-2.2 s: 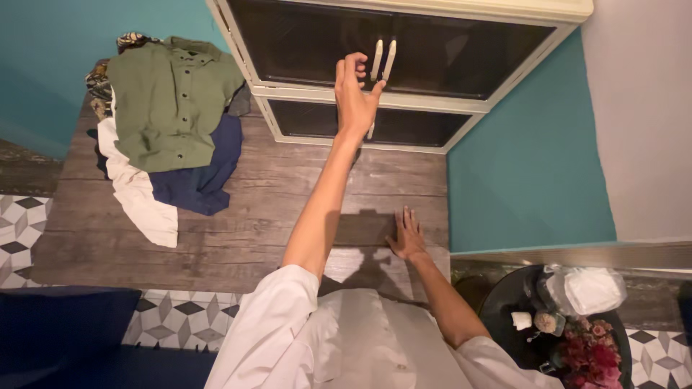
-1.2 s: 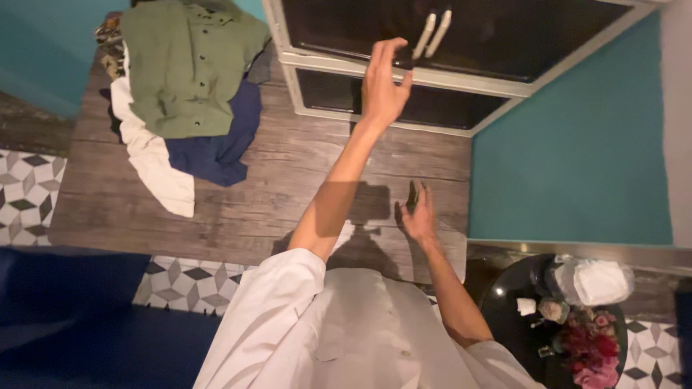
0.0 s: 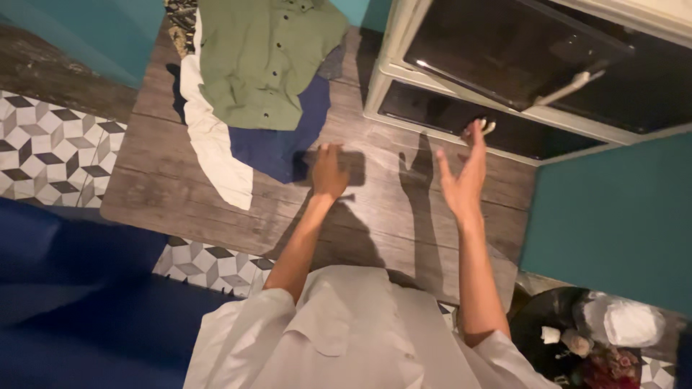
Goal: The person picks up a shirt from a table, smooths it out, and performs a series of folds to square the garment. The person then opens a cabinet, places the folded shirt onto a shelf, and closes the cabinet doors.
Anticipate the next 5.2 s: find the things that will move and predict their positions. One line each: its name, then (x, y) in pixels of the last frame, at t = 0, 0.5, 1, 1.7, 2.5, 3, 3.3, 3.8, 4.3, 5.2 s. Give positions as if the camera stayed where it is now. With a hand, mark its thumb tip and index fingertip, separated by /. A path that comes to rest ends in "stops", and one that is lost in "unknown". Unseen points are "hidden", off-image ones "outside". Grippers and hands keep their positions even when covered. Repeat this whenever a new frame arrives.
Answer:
olive green button-up shirt: (265, 59) (265, 59) (265, 59) (302, 14) (354, 105) (438, 178) (584, 236) (475, 209) (443, 196) (458, 201)
left hand: (347, 165)/(342, 142) (321, 119)/(304, 99) (328, 83)/(313, 62) (333, 41)/(326, 37) (383, 175)/(384, 178) (445, 207)/(448, 209) (515, 211)/(513, 217) (419, 226)/(389, 195) (406, 236)/(382, 209) (373, 227)/(368, 209)
right hand: (439, 154)/(479, 123) (391, 225)/(414, 186) (394, 231)/(421, 186) (385, 232)/(424, 188) (390, 232)/(407, 199) (429, 242)/(430, 223) (516, 241)/(530, 226) (449, 236)/(459, 211) (453, 231)/(467, 203) (515, 205)/(513, 201)

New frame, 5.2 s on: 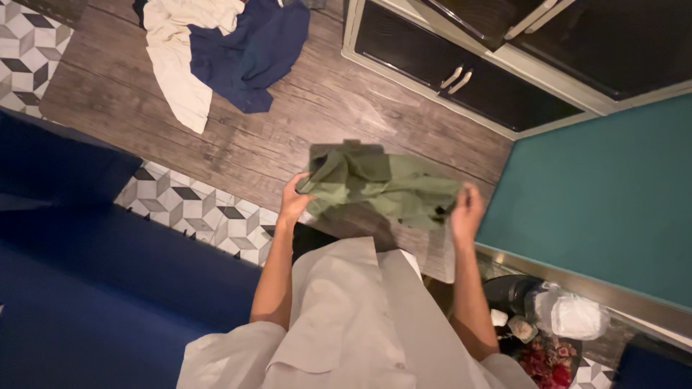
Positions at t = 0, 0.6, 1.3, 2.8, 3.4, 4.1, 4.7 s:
olive green button-up shirt: (381, 187) (396, 175) (374, 183) (366, 198) (354, 172) (376, 179) (369, 172)
left hand: (316, 196)/(313, 175) (317, 183)/(312, 178) (277, 172)/(246, 161) (310, 206)/(302, 181) (303, 208)/(295, 181) (324, 176)/(322, 146) (309, 166)/(303, 137)
right hand: (462, 189)/(461, 184) (431, 191)/(452, 174) (396, 236)/(419, 210) (376, 165)/(375, 148) (320, 118)/(319, 85) (402, 228)/(437, 216) (420, 216)/(440, 203)

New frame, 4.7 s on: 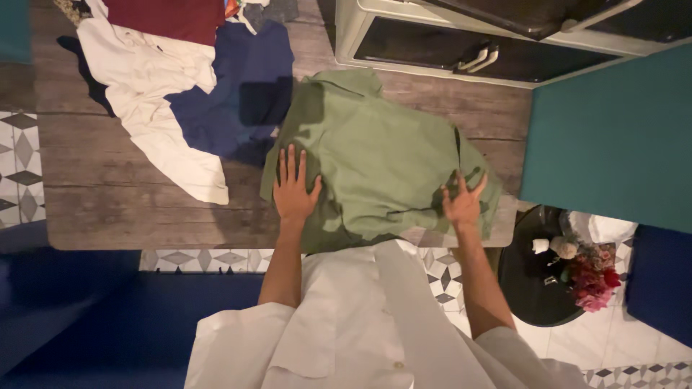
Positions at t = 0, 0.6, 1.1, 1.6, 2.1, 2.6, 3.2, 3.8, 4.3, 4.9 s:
left hand: (317, 177)/(302, 151) (313, 179)/(299, 153) (313, 178)/(298, 153) (310, 180)/(293, 154) (307, 184)/(292, 159) (321, 208)/(299, 185) (315, 192)/(296, 176) (320, 100)/(314, 64) (295, 64)/(294, 66) (339, 131)/(323, 103)
right hand: (441, 189)/(458, 170) (490, 138)/(519, 119) (441, 217)/(481, 206) (454, 180)/(478, 188) (480, 210)/(490, 199) (419, 236)/(442, 214) (408, 216)/(445, 193) (386, 217)/(438, 189) (389, 219)/(441, 190) (392, 219)/(447, 189)

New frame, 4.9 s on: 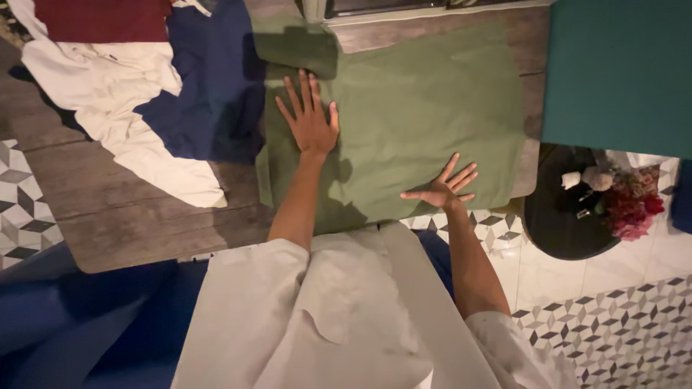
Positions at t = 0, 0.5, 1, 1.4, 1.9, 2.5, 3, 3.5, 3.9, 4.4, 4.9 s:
olive green button-up shirt: (389, 124) (389, 124) (387, 139) (378, 143) (378, 143) (378, 143) (378, 143) (378, 143) (378, 143) (378, 143) (369, 137)
left hand: (333, 103)/(311, 74) (336, 106)/(315, 74) (331, 108)/(307, 72) (321, 111)/(295, 77) (319, 68)/(299, 42) (322, 66)/(298, 33) (333, 96)/(313, 65) (295, 204)/(272, 185) (291, 199)/(273, 173) (267, 233)/(233, 228) (300, 222)/(291, 212)
right hand: (402, 194)/(462, 156) (472, 138)/(492, 122) (525, 59)/(533, 60) (475, 100)/(517, 79) (435, 126)/(467, 103) (466, 94)/(501, 74) (471, 84)/(507, 66) (434, 206)/(471, 185) (428, 202)/(461, 182) (414, 203)/(460, 177) (412, 216)/(460, 177)

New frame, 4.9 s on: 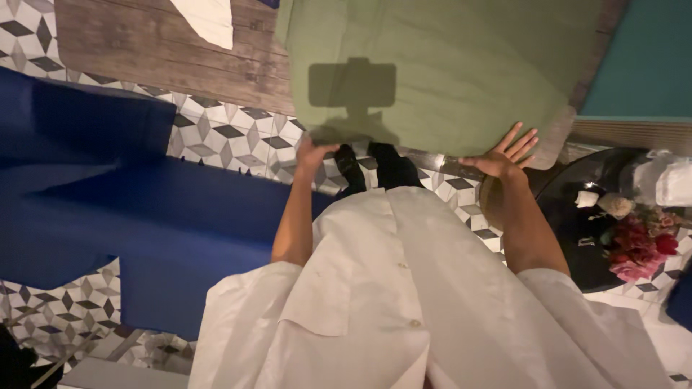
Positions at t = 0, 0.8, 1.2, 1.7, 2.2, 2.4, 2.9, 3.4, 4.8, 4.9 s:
olive green button-up shirt: (432, 59) (430, 67) (436, 63) (442, 63) (439, 57) (436, 55) (445, 52) stops
left hand: (335, 147)/(327, 135) (328, 187)/(328, 174) (337, 162)/(331, 151) (339, 106)/(323, 88) (303, 113)/(297, 107) (328, 104)/(313, 84) (343, 79)/(334, 54) (382, 123)/(364, 82) (347, 120)/(331, 87) (347, 119)/(332, 87)
right hand: (458, 161)/(524, 126) (459, 160)/(522, 128) (458, 161)/(520, 129) (454, 164)/(516, 133) (453, 164)/(516, 133) (452, 165)/(513, 134) (450, 165)/(511, 135) (452, 165)/(514, 135) (457, 162)/(521, 134) (468, 156)/(526, 137)

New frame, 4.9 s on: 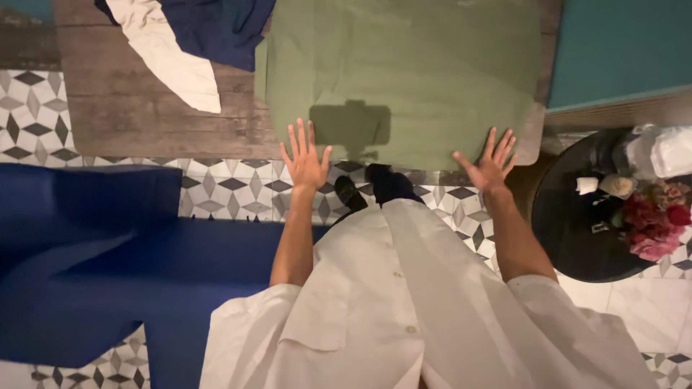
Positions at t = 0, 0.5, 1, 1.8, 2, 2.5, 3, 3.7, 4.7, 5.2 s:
olive green button-up shirt: (398, 70) (405, 71) (394, 71) (391, 75) (392, 68) (377, 61) (381, 69) (382, 68) (363, 75) (355, 70)
left hand: (329, 146)/(309, 120) (325, 149)/(313, 123) (325, 149)/(311, 124) (315, 150)/(298, 129) (318, 147)/(298, 127) (309, 146)/(293, 126) (280, 3)/outside (283, 1)/outside (272, 65)/(251, 39) (276, 73)/(257, 41)
right hand: (451, 158)/(504, 131) (503, 154)/(541, 155) (519, 145)/(546, 145) (372, 133)/(392, 93) (345, 128)/(359, 85) (324, 113)/(339, 75) (332, 126)/(343, 91) (332, 126)/(341, 91) (318, 113)/(328, 82) (343, 47)/(358, 41)

